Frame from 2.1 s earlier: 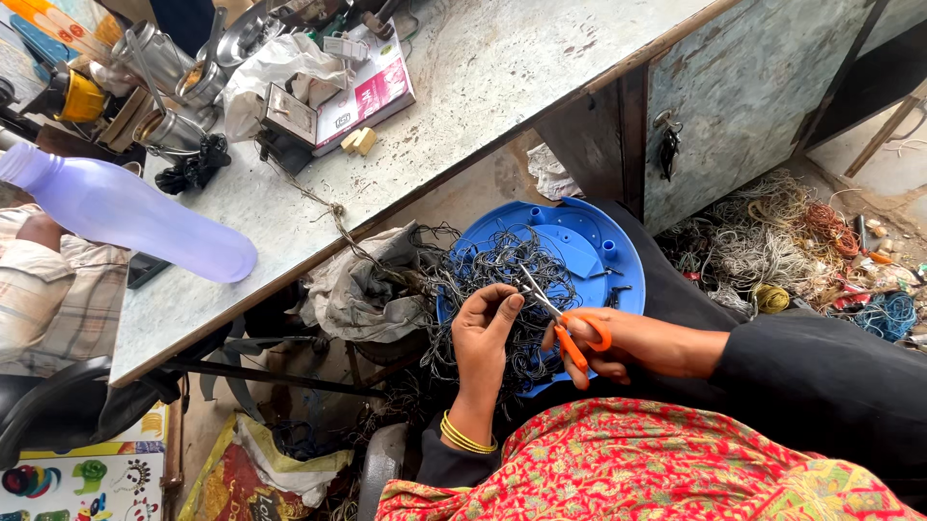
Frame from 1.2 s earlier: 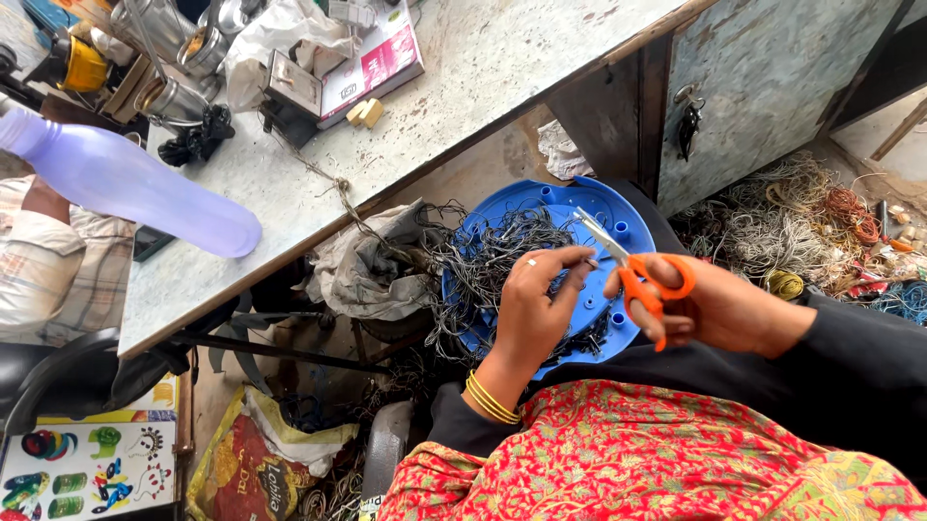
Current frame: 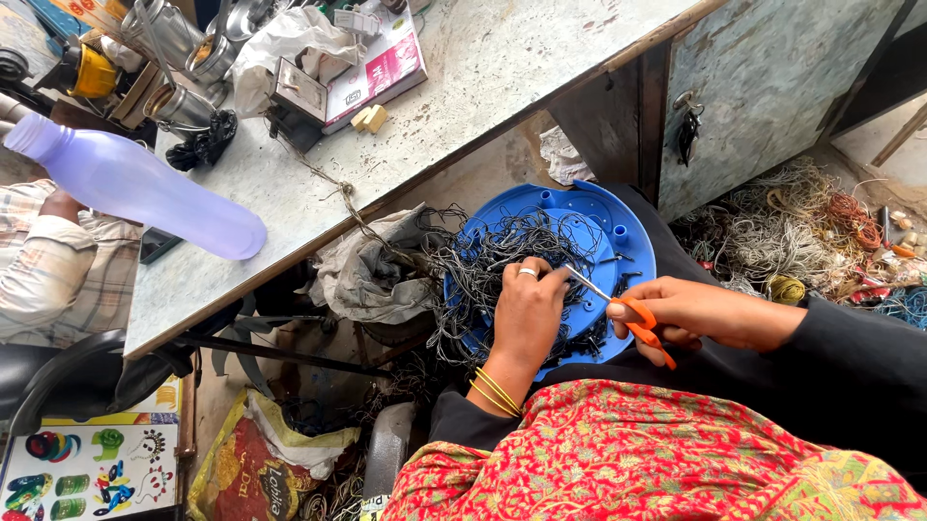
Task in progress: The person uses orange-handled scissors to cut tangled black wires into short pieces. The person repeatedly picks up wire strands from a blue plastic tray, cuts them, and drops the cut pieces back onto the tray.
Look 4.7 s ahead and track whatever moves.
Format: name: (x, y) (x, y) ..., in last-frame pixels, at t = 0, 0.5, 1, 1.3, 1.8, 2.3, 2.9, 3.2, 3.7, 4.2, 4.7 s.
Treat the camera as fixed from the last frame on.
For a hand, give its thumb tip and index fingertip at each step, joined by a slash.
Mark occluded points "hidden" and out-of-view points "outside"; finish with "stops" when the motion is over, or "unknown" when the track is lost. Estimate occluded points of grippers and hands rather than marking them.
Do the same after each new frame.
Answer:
orange-handled scissors: (620, 307) (619, 308) (616, 311) (612, 309) (609, 310) (596, 308) (595, 308) (618, 266) (615, 278) (603, 308) (596, 308)
left hand: (566, 287)/(567, 268) (565, 283)/(559, 283) (568, 293)/(564, 286) (556, 280)/(552, 272) (554, 286)/(549, 276) (561, 294)/(558, 276) (551, 282)/(548, 269) (581, 276)/(580, 251) (580, 275)/(588, 262) (544, 267)/(542, 262) (543, 278)/(542, 270)
right hand: (615, 308)/(626, 338) (612, 312)/(629, 336) (612, 310)/(625, 341) (615, 303)/(622, 342) (613, 298)/(615, 341) (605, 295)/(595, 341) (599, 307)/(597, 335) (629, 270)/(614, 301) (623, 278)/(608, 310) (612, 305)/(605, 339) (609, 300)/(592, 341)

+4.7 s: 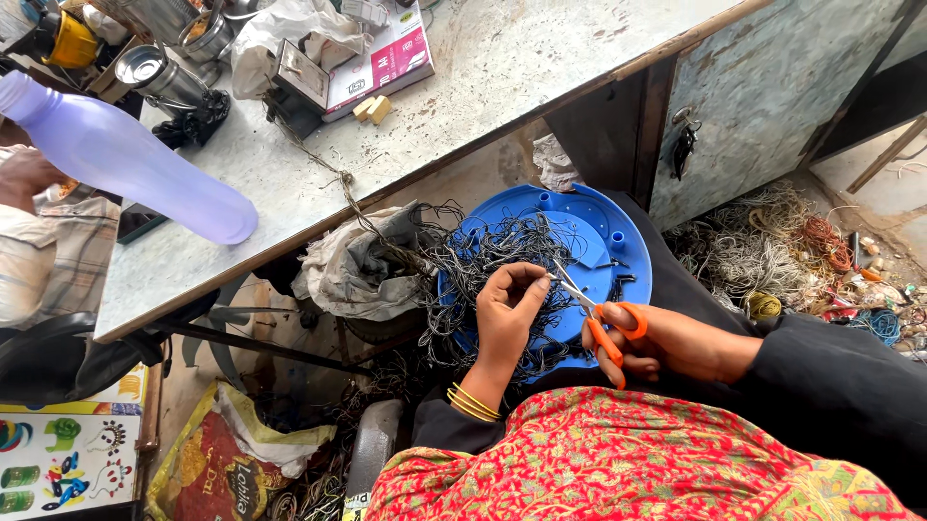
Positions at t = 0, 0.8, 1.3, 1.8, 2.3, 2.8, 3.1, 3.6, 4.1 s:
orange-handled scissors: (595, 313) (624, 280) (608, 302) (620, 294) (610, 302) (610, 300) (600, 313) (581, 324) (581, 321)
tangled bunch of black wires: (495, 272) (489, 277) (490, 270) (496, 273) (496, 268) (519, 283) (518, 284) (515, 281) (512, 278)
left hand: (544, 280)/(543, 273) (570, 290)/(561, 255) (548, 303)/(554, 291) (543, 289)/(558, 268) (538, 281)/(542, 257) (507, 268)/(505, 253) (513, 272)/(513, 261) (526, 294)/(524, 284) (533, 298)/(532, 289)
right hand: (610, 306)/(589, 345) (636, 282)/(612, 311) (619, 304)/(604, 335) (628, 294)/(611, 326) (620, 303)/(604, 334) (619, 301)/(603, 333) (609, 318)/(598, 346) (587, 325)/(579, 357) (582, 337)/(585, 354)

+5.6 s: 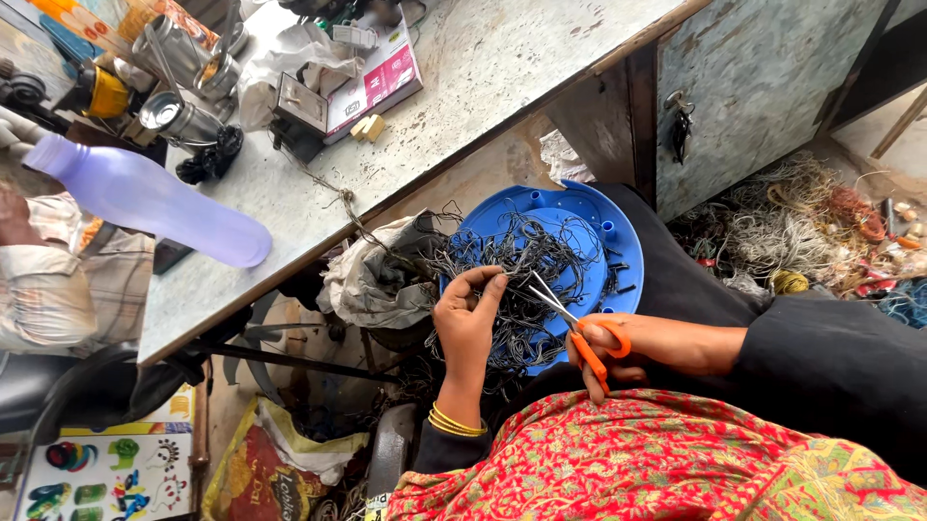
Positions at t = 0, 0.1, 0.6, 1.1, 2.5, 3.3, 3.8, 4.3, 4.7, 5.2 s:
orange-handled scissors: (577, 324) (575, 327) (575, 323) (573, 320) (604, 287) (576, 347) (541, 350) (516, 342) (511, 339) (521, 343)
tangled bunch of black wires: (511, 278) (510, 279) (509, 285) (507, 282) (510, 281) (501, 282) (501, 290) (483, 294) stops
left hand: (501, 277)/(499, 269) (506, 284)/(506, 275) (528, 305)/(531, 295) (527, 301)/(530, 294) (507, 296)/(512, 287) (497, 330)/(483, 327) (471, 304)/(466, 305) (466, 309)/(460, 317) (470, 313)/(471, 319) (421, 309)/(434, 301)
right hand: (582, 325)/(579, 362) (583, 326)/(577, 363) (590, 312)/(569, 361) (582, 320)/(573, 354) (606, 306)/(596, 319) (589, 375)/(587, 378) (541, 359)/(549, 380) (523, 328)/(521, 379) (521, 322)/(513, 379) (527, 347)/(529, 371)

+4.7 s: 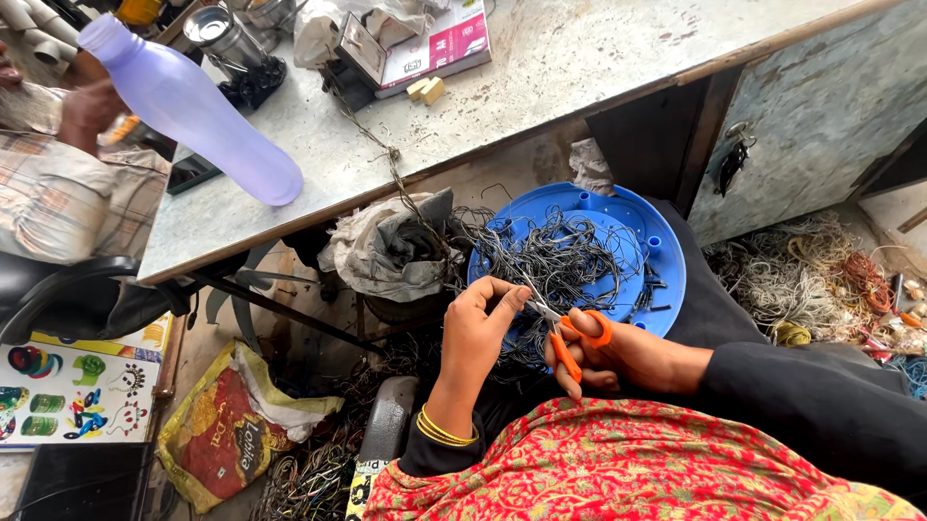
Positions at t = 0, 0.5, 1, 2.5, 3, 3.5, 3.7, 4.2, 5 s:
orange-handled scissors: (559, 323) (565, 329) (567, 327) (574, 318) (616, 281) (647, 250) (661, 238) (633, 281) (596, 326)
left hand: (525, 288)/(520, 296) (466, 277)/(479, 273) (507, 306)/(491, 302) (464, 289)/(476, 285) (545, 371)/(550, 350) (576, 345)/(566, 345) (630, 339)/(614, 302) (505, 383)/(517, 371) (492, 277)/(494, 265)
right hand: (576, 307)/(553, 362) (574, 333)/(566, 359) (571, 335)/(566, 357) (580, 324)/(573, 347) (640, 274)/(609, 311) (704, 230)/(632, 290) (721, 222)/(644, 282) (658, 270)/(610, 316) (611, 317)/(591, 369)

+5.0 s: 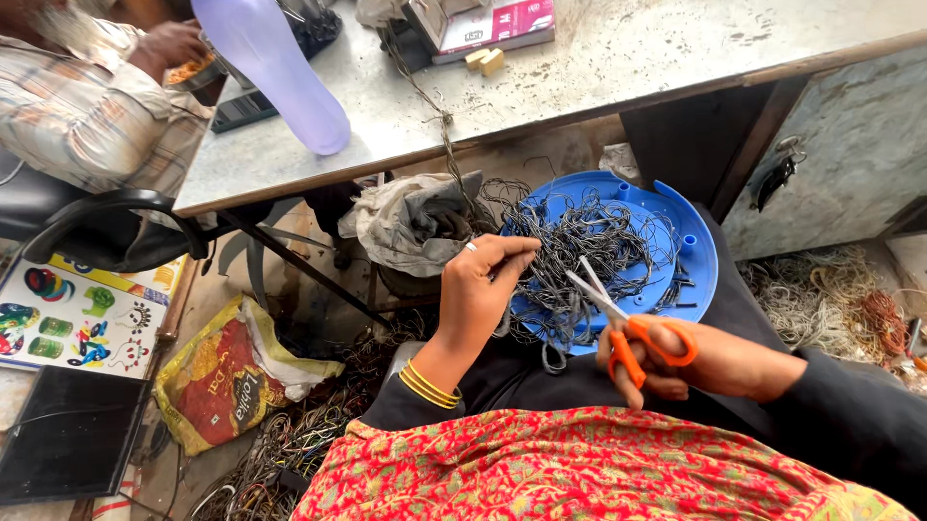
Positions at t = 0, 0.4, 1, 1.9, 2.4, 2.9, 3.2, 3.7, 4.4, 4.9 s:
orange-handled scissors: (621, 321) (612, 316) (609, 322) (606, 344) (610, 332) (642, 291) (668, 276) (632, 313) (619, 321) (622, 319)
left hand: (528, 259)/(531, 248) (550, 273)/(552, 261) (551, 285)/(549, 268) (562, 297)/(561, 282) (565, 301)/(570, 292) (494, 265)/(507, 257) (544, 321)/(543, 310) (550, 326)/(561, 323) (559, 341)/(561, 330) (555, 355)/(567, 340)
right hand: (640, 313)/(608, 363) (643, 315)/(595, 347) (622, 323)/(600, 354) (610, 361)/(599, 371) (622, 337)/(604, 365) (643, 294)/(622, 307) (685, 277)/(644, 288) (635, 335)/(607, 321) (620, 338)/(598, 333) (625, 333)/(601, 331)

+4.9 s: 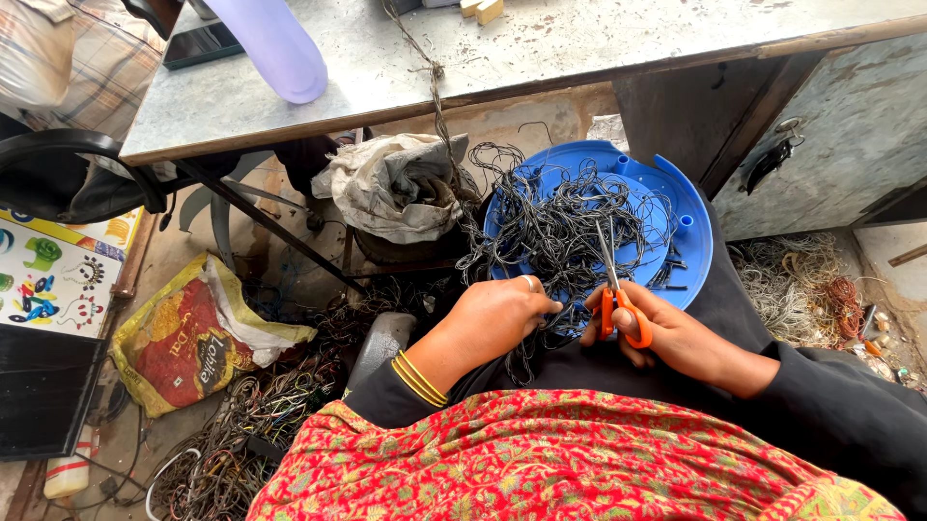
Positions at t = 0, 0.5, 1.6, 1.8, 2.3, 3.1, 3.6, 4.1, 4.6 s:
orange-handled scissors: (614, 291) (613, 300) (592, 300) (615, 278) (758, 215) (609, 301) (597, 303) (597, 293) (616, 286)
left hand: (542, 325)/(555, 311) (545, 286)/(538, 276) (558, 274)/(562, 264) (556, 268)/(563, 257) (685, 252)/(714, 228) (539, 224)/(542, 221) (542, 231)/(550, 234) (555, 245)/(561, 240) (515, 217)/(525, 204)
right hand: (617, 306)/(590, 303) (632, 319)/(594, 329) (623, 303)/(578, 330) (625, 283)/(598, 306) (797, 221)/(716, 237) (622, 317)/(594, 329) (631, 314)/(579, 336) (606, 296)/(584, 319) (617, 294)/(598, 315)

